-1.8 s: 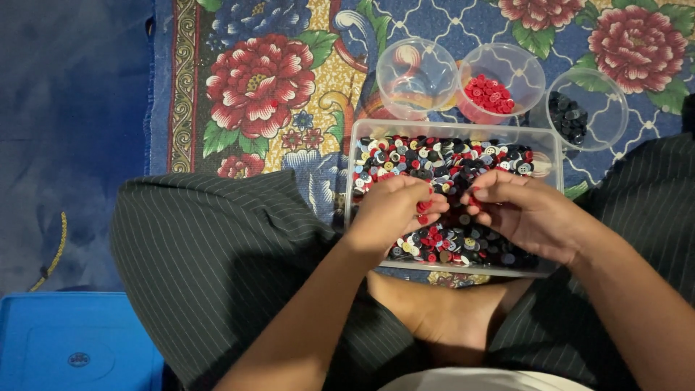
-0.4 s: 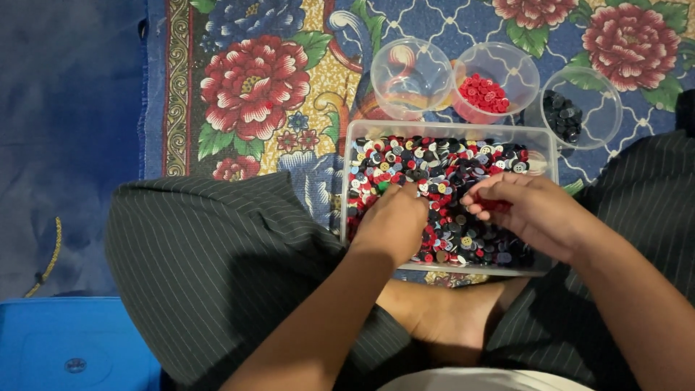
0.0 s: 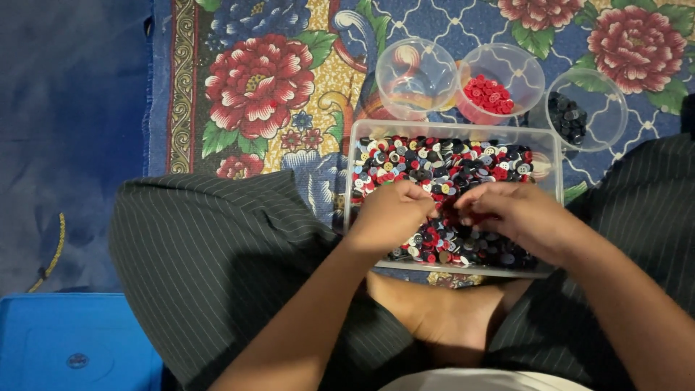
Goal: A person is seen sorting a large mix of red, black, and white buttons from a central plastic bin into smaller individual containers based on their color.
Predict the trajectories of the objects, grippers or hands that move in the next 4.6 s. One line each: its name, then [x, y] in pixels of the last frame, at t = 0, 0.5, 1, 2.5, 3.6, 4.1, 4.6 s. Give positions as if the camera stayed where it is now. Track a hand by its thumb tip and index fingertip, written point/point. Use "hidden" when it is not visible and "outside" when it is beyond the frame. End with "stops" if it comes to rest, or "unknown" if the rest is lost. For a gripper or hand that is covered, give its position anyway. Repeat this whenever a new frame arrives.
bunch of red buttons: [478, 215] [492, 206] [506, 198] [506, 202] [492, 197] [510, 196] [490, 93]
left hand: [426, 209]/[431, 212] [417, 200]/[426, 216] [422, 233]/[423, 232] [432, 221]/[424, 228] [434, 202]/[423, 206] [429, 192]/[430, 205] [457, 188]/[466, 192]
right hand: [479, 204]/[459, 208] [442, 246]/[439, 225] [476, 211]/[478, 198] [523, 190]/[506, 198] [465, 207]/[469, 206] [502, 179]/[491, 177] [555, 59]/[538, 47]

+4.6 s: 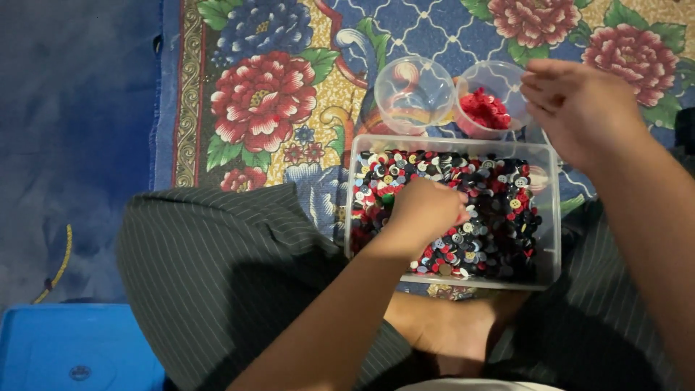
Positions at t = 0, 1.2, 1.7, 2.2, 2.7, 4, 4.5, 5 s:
left hand: [457, 201]/[466, 205] [513, 87]/[504, 66] [453, 229]/[448, 227] [433, 225]/[435, 220] [438, 228]/[437, 216] [427, 218]/[435, 210] [446, 216]/[433, 219] [435, 198]/[438, 185]
right hand: [551, 78]/[535, 66] [533, 200]/[512, 190] [465, 233]/[467, 213] [501, 215]/[492, 204] [455, 236]/[459, 220] [441, 235]/[444, 220] [493, 219]/[481, 213] [492, 206]/[486, 202]

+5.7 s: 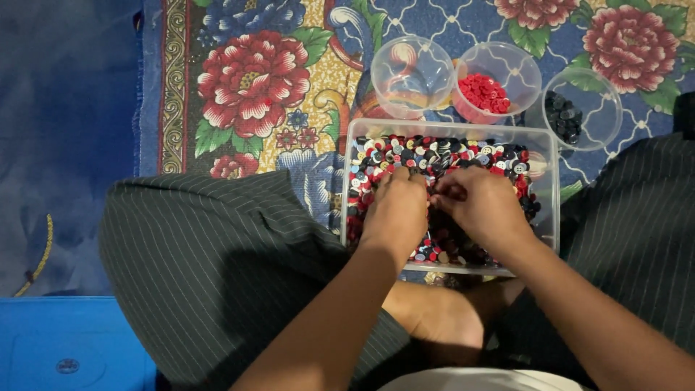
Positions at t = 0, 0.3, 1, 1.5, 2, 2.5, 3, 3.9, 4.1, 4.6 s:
bunch of red buttons: hidden hidden [411, 194] hidden hidden hidden hidden hidden hidden [436, 207]
left hand: [425, 208]/[414, 191] [433, 193]/[424, 196] [423, 202]/[429, 198] [422, 221]/[422, 216] [420, 217]/[420, 215] [421, 202]/[421, 200] [432, 191]/[419, 185] [429, 185]/[417, 195] [418, 192]/[423, 206] [435, 198]/[449, 199]
right hand: [438, 205]/[439, 193] [463, 189]/[459, 183] [474, 185]/[473, 197] [434, 230]/[433, 216] [478, 206]/[481, 191] [457, 222]/[458, 215] [487, 196]/[484, 195] [443, 208]/[439, 192] [454, 208]/[454, 199] [492, 191]/[480, 197]

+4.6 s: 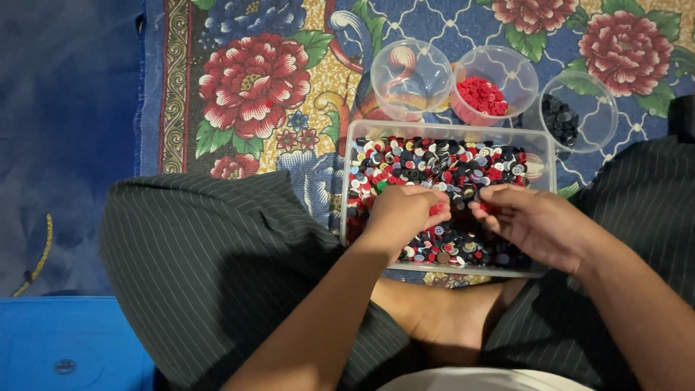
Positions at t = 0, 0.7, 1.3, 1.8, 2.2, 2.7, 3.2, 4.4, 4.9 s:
bunch of red buttons: [435, 209] [420, 202] [422, 202] [423, 202] [420, 201] [417, 199] [413, 197] hidden [423, 199]
bunch of red buttons: [486, 206] hidden hidden hidden hidden hidden hidden [492, 214] [499, 214]
left hand: [435, 199]/[448, 200] [413, 197]/[417, 201] [429, 229]/[416, 212] [417, 209]/[413, 214] [424, 207]/[417, 208] [419, 204]/[421, 200] [424, 199]/[426, 199] [435, 210]/[425, 208] [432, 210]/[435, 204]
right hand: [491, 192]/[479, 199] [470, 211]/[456, 211] [465, 212]/[462, 212] [465, 215]/[456, 211] [434, 233]/[441, 224] [489, 212]/[483, 213] [496, 202]/[479, 206] [498, 207]/[483, 191] [510, 210]/[491, 178]

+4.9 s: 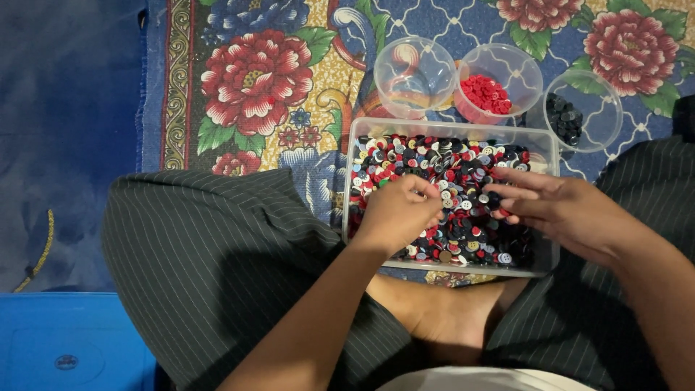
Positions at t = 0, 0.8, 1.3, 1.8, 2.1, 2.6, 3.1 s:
bunch of red buttons: [503, 213] [510, 208] [475, 200] [488, 203] [488, 200] [488, 196] [488, 191]
left hand: [435, 209]/[438, 202] [430, 188]/[428, 191] [433, 199]/[433, 191] [437, 197]/[434, 194] [431, 204]/[436, 212] [436, 203]/[430, 201] [425, 193]/[433, 203]
right hand: [514, 209]/[495, 177] [521, 200]/[499, 187] [453, 220]/[453, 202] [490, 197]/[491, 188] [459, 190]/[465, 178] [470, 191]/[470, 184] [499, 177]/[479, 179]

